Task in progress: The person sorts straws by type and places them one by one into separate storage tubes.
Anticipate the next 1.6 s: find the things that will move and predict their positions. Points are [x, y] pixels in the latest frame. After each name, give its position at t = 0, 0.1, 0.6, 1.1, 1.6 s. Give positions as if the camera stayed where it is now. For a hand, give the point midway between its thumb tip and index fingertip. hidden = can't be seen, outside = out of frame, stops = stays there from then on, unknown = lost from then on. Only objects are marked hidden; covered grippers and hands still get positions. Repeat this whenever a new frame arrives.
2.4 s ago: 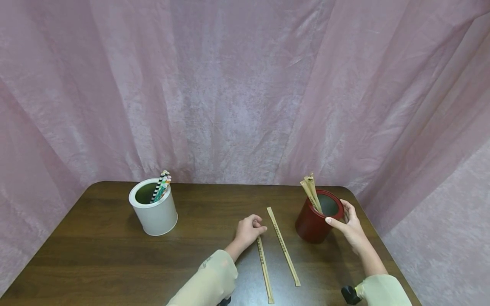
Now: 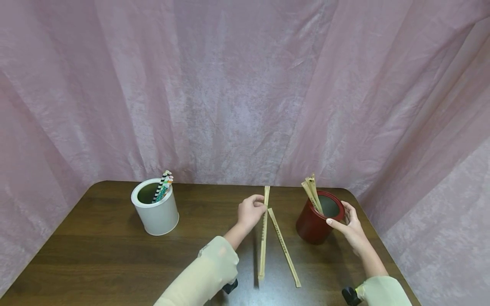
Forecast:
straw in brown paper wrapper: [264, 231] [266, 228] [269, 208] [279, 201] [290, 182]
left hand: [263, 202] [264, 198] [266, 180] [273, 173] [273, 161]

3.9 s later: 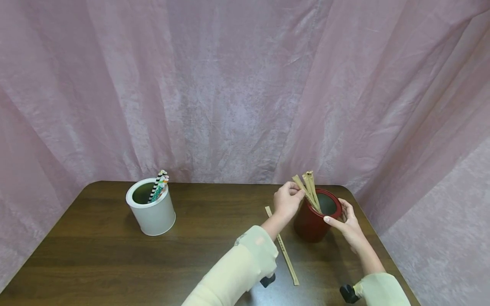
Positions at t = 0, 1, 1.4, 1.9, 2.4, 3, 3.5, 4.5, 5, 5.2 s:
straw in brown paper wrapper: [282, 244] [282, 244] [282, 244] [282, 244] [281, 244] [270, 248] [265, 249] [262, 249] [261, 249] [262, 244]
left hand: [300, 189] [292, 211] [287, 223] [284, 230] [280, 237] [271, 240] [264, 232] [260, 233] [260, 229] [261, 225]

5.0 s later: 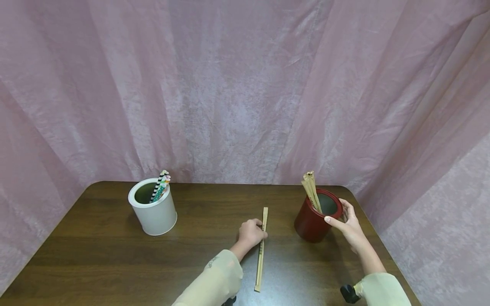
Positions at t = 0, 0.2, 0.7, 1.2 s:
straw in brown paper wrapper: [262, 248] [263, 244] [271, 226] [274, 207]
left hand: [261, 229] [262, 225] [265, 209] [264, 190]

